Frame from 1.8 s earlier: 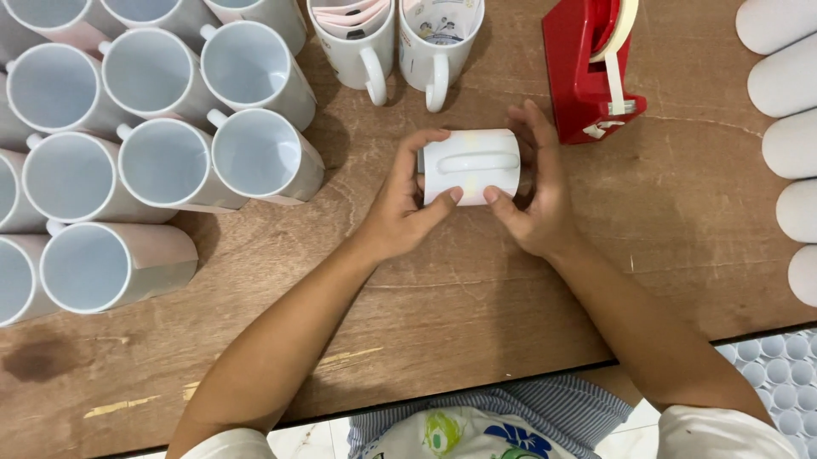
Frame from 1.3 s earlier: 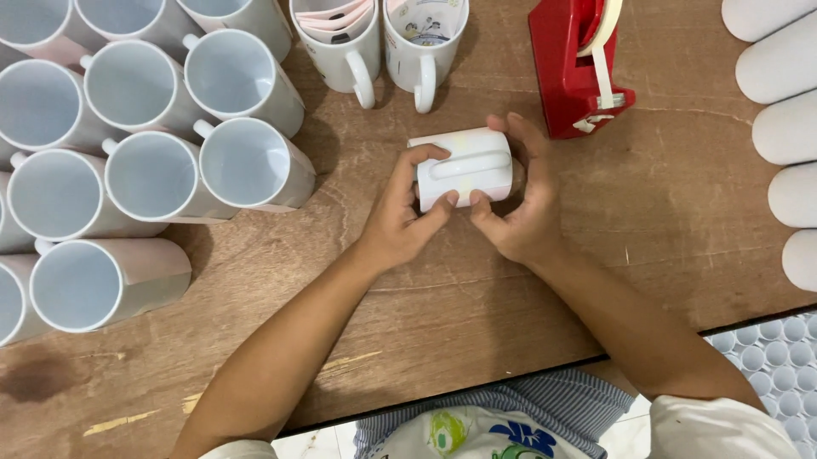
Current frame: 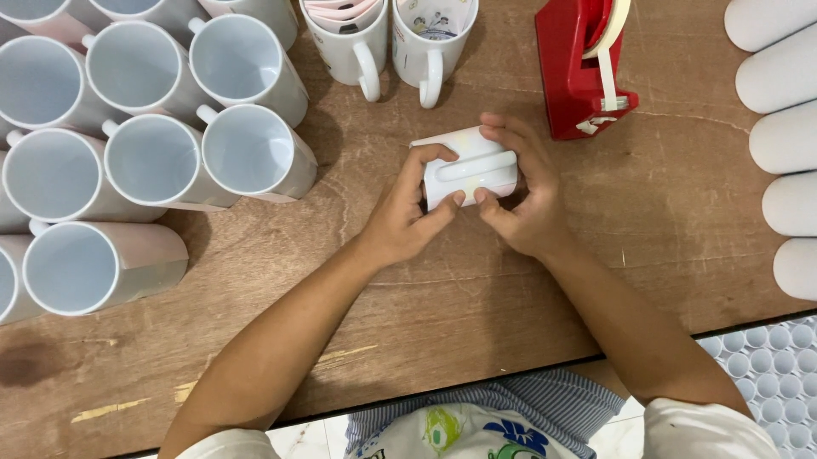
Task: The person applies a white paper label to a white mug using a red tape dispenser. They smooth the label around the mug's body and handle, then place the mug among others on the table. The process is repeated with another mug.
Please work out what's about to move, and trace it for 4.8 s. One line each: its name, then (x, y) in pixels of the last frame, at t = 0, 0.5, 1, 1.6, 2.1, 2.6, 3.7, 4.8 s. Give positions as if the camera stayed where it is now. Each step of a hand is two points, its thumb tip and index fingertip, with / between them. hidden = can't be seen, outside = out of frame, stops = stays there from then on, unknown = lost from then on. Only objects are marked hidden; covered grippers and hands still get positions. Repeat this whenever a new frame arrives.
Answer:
left hand: (456, 196)/(453, 162) (454, 191)/(444, 152) (449, 185)/(440, 145) (448, 186)/(441, 149) (448, 186)/(441, 150) (449, 187)/(443, 152) (428, 180)/(401, 111) (447, 200)/(429, 130)
right hand: (474, 190)/(485, 128) (464, 189)/(479, 142) (462, 199)/(477, 147) (462, 199)/(479, 146) (469, 188)/(477, 145) (471, 190)/(477, 143) (468, 212)/(514, 108) (470, 196)/(524, 117)

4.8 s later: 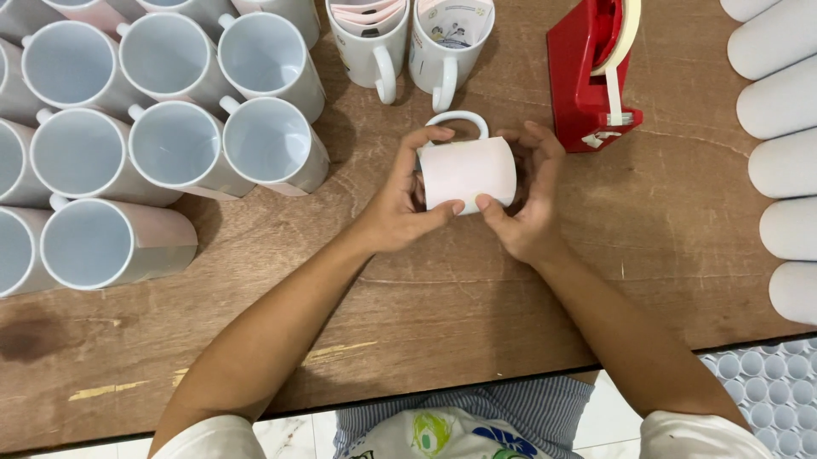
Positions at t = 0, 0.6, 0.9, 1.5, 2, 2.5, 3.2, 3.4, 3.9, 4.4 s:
left hand: (454, 201)/(441, 131) (464, 208)/(457, 138) (465, 209)/(463, 139) (459, 193)/(474, 163) (466, 202)/(471, 166) (463, 205)/(451, 154) (462, 204)/(451, 157) (467, 204)/(453, 156) (464, 189)/(455, 158) (468, 202)/(445, 146)
right hand: (477, 197)/(533, 124) (476, 195)/(528, 127) (478, 198)/(526, 130) (477, 195)/(514, 137) (470, 199)/(498, 144) (469, 198)/(496, 141) (468, 200)/(495, 145) (470, 199)/(493, 143) (468, 195)/(495, 146) (478, 180)/(496, 138)

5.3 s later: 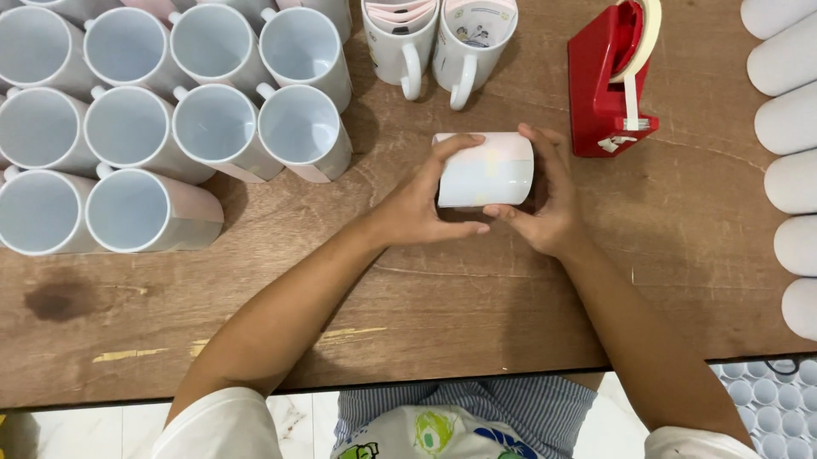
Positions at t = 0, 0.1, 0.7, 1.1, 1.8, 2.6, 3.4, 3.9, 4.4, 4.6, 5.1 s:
white mug with taped paper labels: (484, 170) (483, 171) (484, 169) (492, 163) (491, 162) (501, 165) (445, 248) (408, 278) (321, 261) (268, 241) (225, 207)
left hand: (485, 232)/(477, 138) (485, 219)/(478, 138) (482, 213)/(473, 140) (484, 215)/(466, 135) (477, 198)/(463, 128) (485, 213)/(470, 151) (443, 315)/(486, 324) (394, 342)/(415, 346) (324, 326)/(282, 297) (284, 316)/(236, 284) (273, 298)/(213, 253)
right hand: (486, 209)/(527, 127) (488, 209)/(523, 129) (495, 207)/(523, 131) (506, 198)/(536, 126) (504, 196)/(537, 121) (541, 176)/(557, 111) (460, 303)/(469, 190) (430, 318)/(424, 233) (332, 309)/(331, 232) (274, 291)/(277, 202) (246, 254)/(247, 169)

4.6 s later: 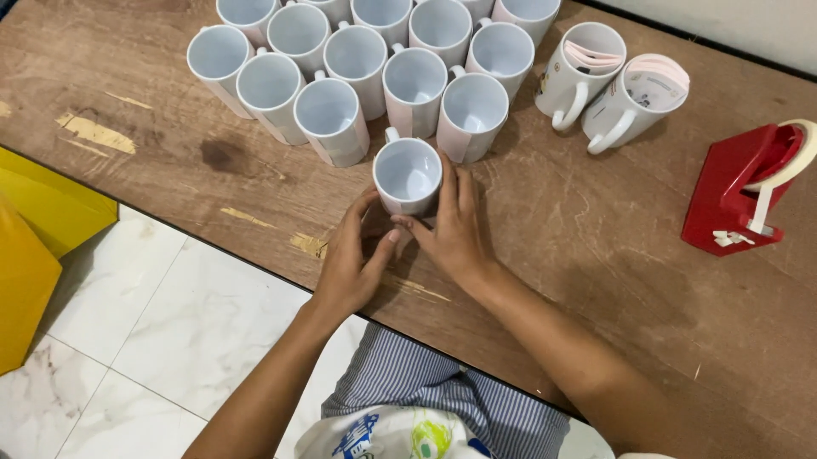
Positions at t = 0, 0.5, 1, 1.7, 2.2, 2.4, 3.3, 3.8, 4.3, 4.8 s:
white mug with taped paper labels: (408, 179) (387, 139) (385, 137) (386, 140) (372, 129) stops
left hand: (401, 234)/(379, 193) (394, 220)/(371, 164) (394, 221)/(369, 164) (350, 174)/(297, 132) (406, 229)/(400, 216) (496, 268)/(499, 235) outside outside outside outside
right hand: (394, 218)/(441, 148) (382, 183)/(429, 115) (380, 182)/(428, 111) (374, 180)/(419, 117) (406, 211)/(440, 145) (485, 241)/(504, 190) (810, 176)/outside outside outside outside

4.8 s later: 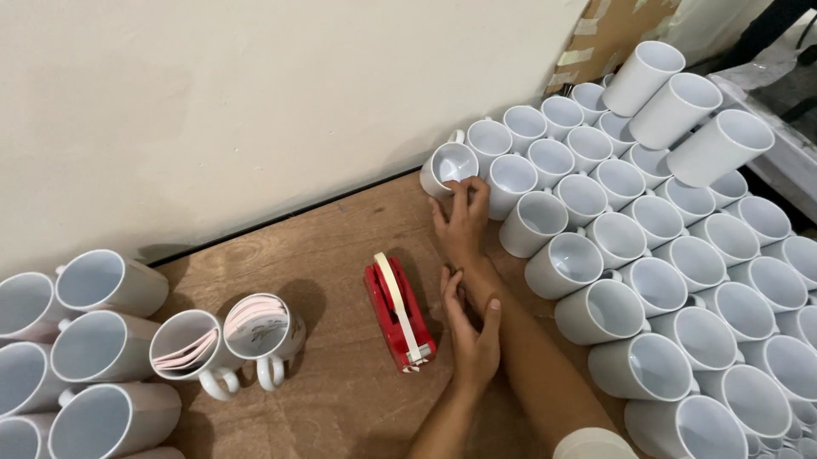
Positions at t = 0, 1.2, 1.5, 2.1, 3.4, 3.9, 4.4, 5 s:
white mug: (449, 171) outside outside outside outside outside outside outside
pinkish-white paper label: hidden hidden hidden hidden hidden hidden (108, 400) outside
left hand: (491, 301)/(460, 273) outside outside outside outside outside outside outside
right hand: (435, 197)/(449, 184) outside outside outside (146, 402)/(128, 403) (137, 388)/(127, 387) (112, 394)/(115, 381) outside

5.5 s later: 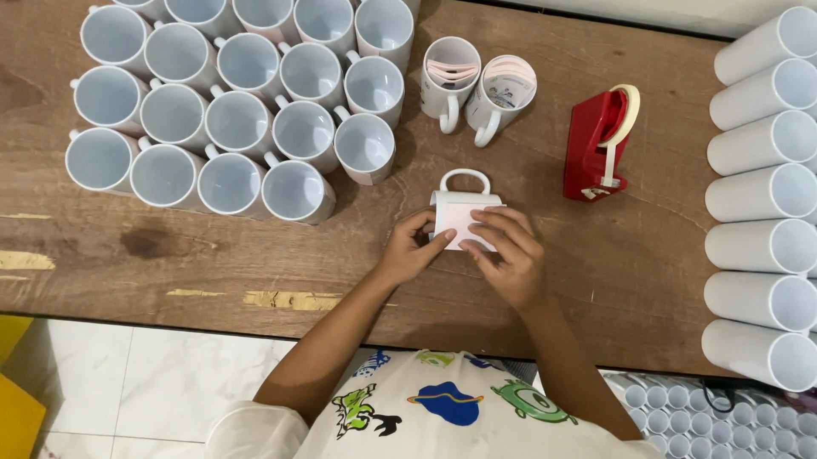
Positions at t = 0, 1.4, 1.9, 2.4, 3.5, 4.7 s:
white mug: (466, 219) (468, 236) stops
pinkish-white paper label: (468, 226) (468, 241) stops
left hand: (453, 233)/(452, 227) (450, 261)/(453, 223) stops
right hand: (460, 240)/(468, 229) (465, 261)/(478, 226) (466, 266)/(482, 224) (468, 267)/(486, 226) (467, 269)/(485, 226) (621, 160)/(613, 169)

